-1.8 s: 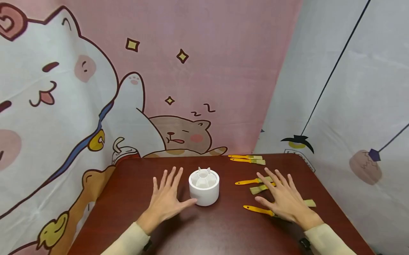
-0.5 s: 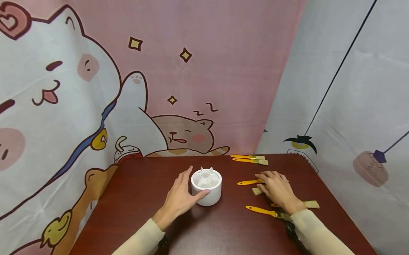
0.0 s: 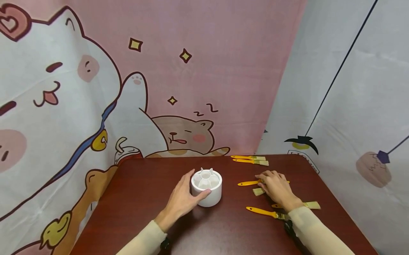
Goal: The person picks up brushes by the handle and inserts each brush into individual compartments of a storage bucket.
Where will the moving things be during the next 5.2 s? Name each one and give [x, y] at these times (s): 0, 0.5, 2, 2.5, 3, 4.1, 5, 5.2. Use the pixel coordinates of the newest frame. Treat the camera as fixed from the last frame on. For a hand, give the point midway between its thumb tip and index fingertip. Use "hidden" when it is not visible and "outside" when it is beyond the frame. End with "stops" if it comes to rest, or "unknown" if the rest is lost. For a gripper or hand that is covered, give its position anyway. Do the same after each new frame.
yellow-handled paintbrush: [256, 183] [256, 183] [257, 183] [256, 179] [253, 175] [246, 171] [242, 164] [237, 164]
right hand: [262, 181] [263, 182] [265, 183] [265, 181] [261, 178] [254, 173] [250, 164] [245, 164]

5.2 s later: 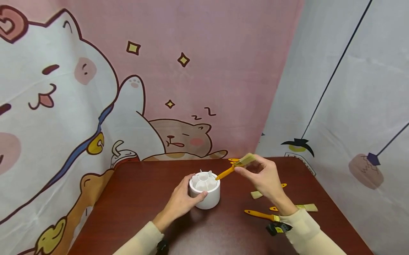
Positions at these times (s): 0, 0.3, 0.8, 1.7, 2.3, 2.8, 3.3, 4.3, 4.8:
yellow-handled paintbrush: [235, 167] [233, 167] [224, 173] [217, 194] [211, 191] [216, 193] [210, 190] stops
right hand: [243, 166] [237, 168] [225, 175] [217, 188] [216, 191] [217, 189] [223, 188] [246, 192] [254, 199]

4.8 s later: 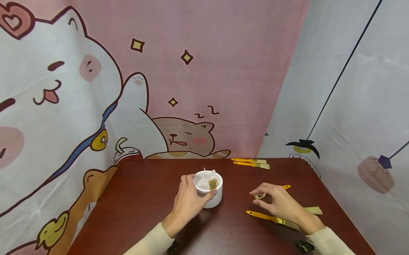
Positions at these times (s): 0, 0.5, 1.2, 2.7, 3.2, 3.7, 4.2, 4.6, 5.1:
yellow-handled paintbrush: [273, 219] [273, 219] [273, 219] [272, 218] [272, 218] [268, 214] [261, 204] [257, 191] [260, 187]
right hand: [256, 200] [264, 210] [274, 220] [277, 222] [276, 222] [271, 216] [265, 205] [263, 198] [262, 191]

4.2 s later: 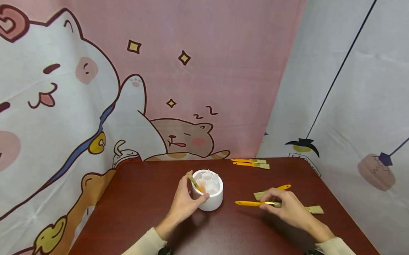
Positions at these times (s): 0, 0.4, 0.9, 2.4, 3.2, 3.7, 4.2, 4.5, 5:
yellow-handled paintbrush: [262, 205] [257, 196] [256, 189] [234, 179] [220, 178] [213, 179] [209, 183] [208, 186] [207, 191]
right hand: [266, 205] [264, 198] [262, 191] [240, 179] [224, 180] [218, 181] [214, 186] [212, 187] [212, 192]

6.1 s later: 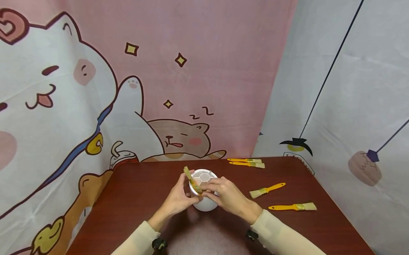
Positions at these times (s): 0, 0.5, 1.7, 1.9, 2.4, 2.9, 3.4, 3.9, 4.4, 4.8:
yellow-handled paintbrush: [201, 191] [194, 179] stops
yellow-handled paintbrush: [268, 189] [268, 189] [268, 189] [268, 189] [264, 186] [266, 187] [263, 187] [255, 182] [239, 179] [224, 179]
right hand: [206, 193] [213, 192] [259, 182] [262, 184] [267, 190] [267, 193] [263, 190] [254, 187] [240, 185] [227, 183]

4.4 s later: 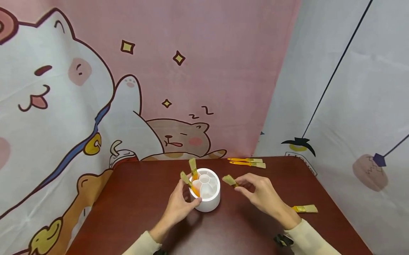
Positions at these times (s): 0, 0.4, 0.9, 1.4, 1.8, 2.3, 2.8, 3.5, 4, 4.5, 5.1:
yellow-handled paintbrush: [238, 188] [224, 188] [209, 184] [205, 186] [203, 189] [203, 193] [201, 195] [199, 196] stops
right hand: [240, 188] [226, 186] [212, 181] [209, 185] [208, 190] [208, 194] [207, 197] [206, 198] [215, 203] [232, 205] [272, 205]

